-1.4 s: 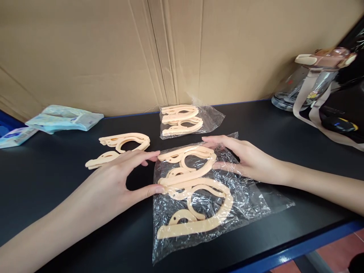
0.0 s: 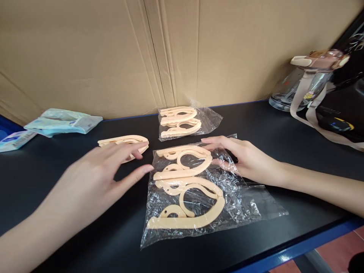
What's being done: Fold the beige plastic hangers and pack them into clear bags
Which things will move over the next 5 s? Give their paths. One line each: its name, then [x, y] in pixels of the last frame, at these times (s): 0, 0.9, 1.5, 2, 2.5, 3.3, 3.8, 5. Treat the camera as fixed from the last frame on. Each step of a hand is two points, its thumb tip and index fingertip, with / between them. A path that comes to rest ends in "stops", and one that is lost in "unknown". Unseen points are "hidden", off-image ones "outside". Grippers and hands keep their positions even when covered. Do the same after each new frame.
beige folding hanger: [123, 143] [133, 140] [192, 214] [261, 120] [251, 146] [238, 180] [224, 194] [208, 204]
left hand: [151, 165]/[147, 147] [144, 153]/[129, 123] [195, 227]/[195, 180] [151, 170]/[162, 141] [154, 172]/[165, 150] [159, 183]/[181, 166] [161, 184]/[182, 166] [162, 193]/[182, 167]
right hand: [215, 160]/[202, 145] [237, 147]/[219, 132] [216, 241]/[196, 200] [258, 136]/[253, 83] unknown

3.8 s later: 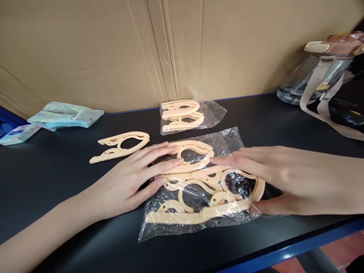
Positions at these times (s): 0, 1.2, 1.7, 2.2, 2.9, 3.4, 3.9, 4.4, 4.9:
beige folding hanger: [226, 190] [210, 199] [198, 204] [189, 202] [184, 201] [188, 195] stops
beige folding hanger: [121, 146] [121, 146] [121, 146] [121, 146] [121, 146] [121, 146] [121, 146] [121, 143] [125, 136]
left hand: [162, 178]/[183, 161] [163, 187]/[183, 161] [169, 239]/[185, 164] [168, 235]/[186, 164] [169, 235]/[185, 164] [176, 230]/[184, 160] [164, 222]/[176, 149] [131, 151]/[129, 131] [133, 147]/[129, 120]
right hand: [253, 200]/[213, 163] [250, 204]/[205, 161] [246, 209]/[199, 167] [230, 202]/[197, 168] [223, 203]/[199, 150] [221, 172]/[207, 126] [232, 154]/[210, 125] [240, 142]/[220, 120] [237, 143]/[221, 125]

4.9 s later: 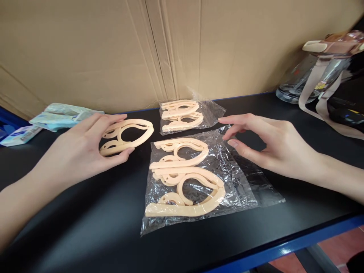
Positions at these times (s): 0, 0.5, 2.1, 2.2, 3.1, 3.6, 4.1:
beige folding hanger: [125, 136] [195, 216] hidden [259, 144] [239, 155] [221, 163] [203, 164]
left hand: [133, 147]/[129, 120] [190, 239]/[196, 196] [153, 209]/[169, 154] [152, 210]/[169, 154] [158, 210]/[169, 153] [161, 210]/[169, 154] [162, 209]/[169, 155]
right hand: [235, 142]/[219, 124] [218, 266]/[197, 184] unknown

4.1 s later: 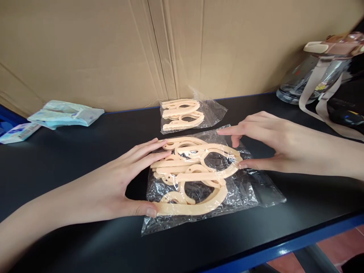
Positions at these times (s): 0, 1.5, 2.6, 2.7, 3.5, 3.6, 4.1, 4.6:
beige folding hanger: [205, 163] [189, 164] [190, 162] [190, 162] [193, 157] [193, 157] [193, 159] hidden
left hand: [163, 208]/[170, 154] [156, 209]/[168, 145] [174, 219]/[194, 166] [190, 239]/[209, 177] [244, 245]/[239, 183] [244, 245]/[239, 184] [238, 232]/[237, 187] [221, 192]/[220, 196]
right hand: [239, 167]/[216, 136] [219, 174]/[201, 137] [235, 140]/[229, 130] [232, 138]/[229, 128] [237, 135]/[230, 127] [232, 137]/[225, 126] [228, 157]/[212, 146] [211, 169]/[199, 152]

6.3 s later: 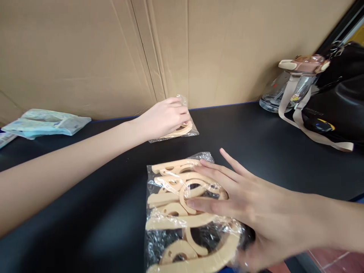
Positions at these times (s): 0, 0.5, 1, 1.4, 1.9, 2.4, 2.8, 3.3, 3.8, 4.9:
clear plastic bag of hangers: [193, 216] [204, 235] [227, 112] [174, 104] [170, 119] stops
clear plastic bag of hangers: [176, 125] [173, 123] [169, 122] [172, 126] [172, 131] [176, 130] stops
left hand: [187, 120]/[185, 126] [176, 136]/[182, 128] [177, 141]/[179, 130] [183, 146]/[183, 130] [172, 139]/[178, 131] [170, 136]/[177, 129] [180, 142]/[179, 125] stops
right hand: [225, 255]/[185, 200] [234, 263]/[211, 238] [231, 119]/[222, 121] [185, 112]/[180, 105] [185, 143]/[172, 114] [175, 124]/[167, 112] [173, 116]/[168, 96] [172, 115]/[168, 108] [169, 112]/[167, 103] [169, 112]/[166, 104]

